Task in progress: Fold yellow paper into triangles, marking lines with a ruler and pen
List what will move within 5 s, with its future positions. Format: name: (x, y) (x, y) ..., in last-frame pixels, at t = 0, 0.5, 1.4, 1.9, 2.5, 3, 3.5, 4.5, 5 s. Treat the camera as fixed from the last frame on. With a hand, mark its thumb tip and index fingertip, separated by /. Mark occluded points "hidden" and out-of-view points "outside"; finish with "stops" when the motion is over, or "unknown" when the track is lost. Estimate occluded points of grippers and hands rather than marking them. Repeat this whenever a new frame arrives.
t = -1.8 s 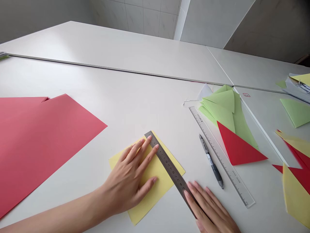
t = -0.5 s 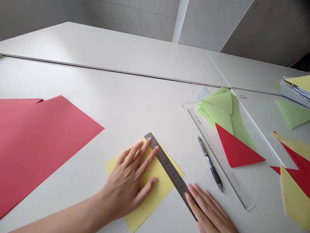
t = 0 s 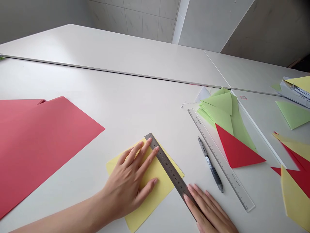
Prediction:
steel ruler: (178, 183) (179, 182) (180, 182) (181, 182) (180, 181) (180, 181) (180, 181) (182, 182) (184, 181)
left hand: (154, 177)/(158, 149) (155, 178)/(158, 150) (155, 178)/(159, 150) (154, 178)/(158, 150) (155, 178)/(158, 151) (155, 178)/(159, 151) (155, 178)/(159, 150) (156, 178)/(160, 149) (157, 176)/(165, 150)
right hand: (205, 219)/(183, 197) (199, 223)/(183, 198) (202, 219)/(186, 196) (196, 227)/(185, 196) (204, 215)/(186, 196) unknown

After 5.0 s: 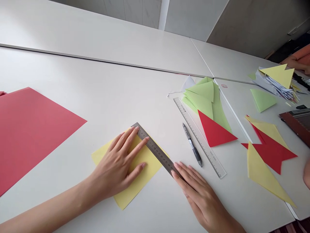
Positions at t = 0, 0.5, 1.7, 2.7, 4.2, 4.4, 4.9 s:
right hand: (192, 190)/(172, 174) (192, 189)/(173, 173) (190, 190)/(173, 173) (191, 191)/(172, 172) (191, 190)/(172, 173) (190, 190)/(172, 172) (184, 191)/(170, 174)

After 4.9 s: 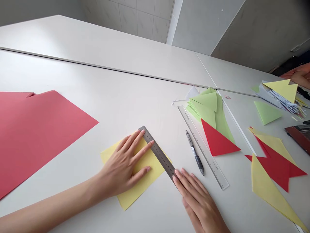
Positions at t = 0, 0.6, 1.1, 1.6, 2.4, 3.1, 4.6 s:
steel ruler: (168, 167) (168, 170) (167, 168) (167, 169) (168, 168) (169, 170) (174, 172)
black pen: (195, 153) (195, 153) (195, 153) (195, 153) (195, 153) (195, 153) (185, 166)
right hand: (186, 198)/(173, 179) (183, 200)/(173, 180) (185, 199)/(172, 183) (185, 199)/(173, 182) (185, 199)/(172, 181) (186, 199)/(174, 180) (173, 183)/(181, 175)

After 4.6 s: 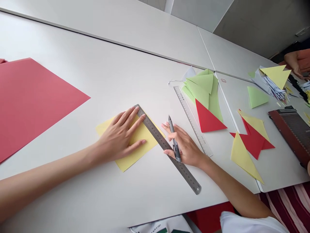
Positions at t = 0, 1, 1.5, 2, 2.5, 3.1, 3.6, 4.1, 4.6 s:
black pen: (174, 139) (175, 137) (175, 137) (187, 129) (160, 103) (155, 104) stops
left hand: (146, 141)/(147, 115) (145, 140)/(148, 114) (146, 140)/(149, 115) (143, 140)/(150, 122) stops
right hand: (163, 153)/(170, 146) (164, 151)/(171, 143) (165, 150)/(170, 143) (176, 127)/(171, 125) (147, 98)/(145, 100) (139, 101)/(144, 108) stops

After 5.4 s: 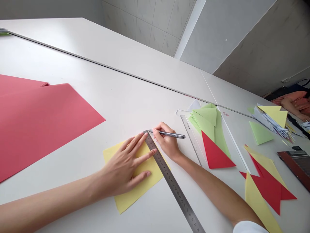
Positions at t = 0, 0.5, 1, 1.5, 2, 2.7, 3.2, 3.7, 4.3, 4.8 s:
black pen: (167, 134) (168, 135) (166, 134) (168, 135) (167, 135) (168, 135) (172, 137) (168, 132) (178, 140) (191, 154)
right hand: (154, 130)/(157, 135) (155, 131)/(159, 137) (153, 130)/(157, 136) (155, 131)/(159, 137) (155, 130)/(158, 136) (155, 131)/(159, 137) (160, 135)/(164, 140) (156, 131)/(160, 136) (165, 141)/(169, 146) (175, 155)/(179, 160)

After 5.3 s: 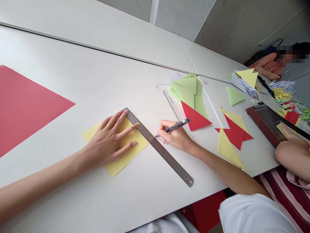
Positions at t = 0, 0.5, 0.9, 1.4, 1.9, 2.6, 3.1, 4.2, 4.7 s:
yellow square paper: (120, 140) (120, 140) (120, 140) (109, 151) (116, 150) (119, 164) (122, 163) (120, 177) (124, 171)
steel ruler: (155, 144) (156, 144) (154, 148) (163, 140) (166, 133) (170, 136) stops
black pen: (173, 127) (182, 147) (172, 181) (181, 169) (175, 165) (180, 135) (176, 133) stops
clear plastic ruler: (178, 116) (178, 116) (178, 116) (178, 116) (178, 116) (178, 116) (178, 116) (178, 116) (182, 130)
left hand: (134, 141)/(141, 125) (134, 142)/(141, 125) (134, 142)/(135, 118) (125, 147)/(119, 122) (101, 141)/(93, 132) (98, 155)/(99, 140) (99, 160)/(108, 152) (94, 191)/(136, 170) (126, 187)/(143, 171)
right hand: (161, 133)/(165, 136) (166, 139)/(159, 140) (161, 176)/(159, 175) (174, 160)/(172, 163) (169, 159)/(167, 159) (179, 129)/(168, 131) (173, 160)/(170, 142) (191, 141)/(194, 139) (198, 159)/(200, 152)

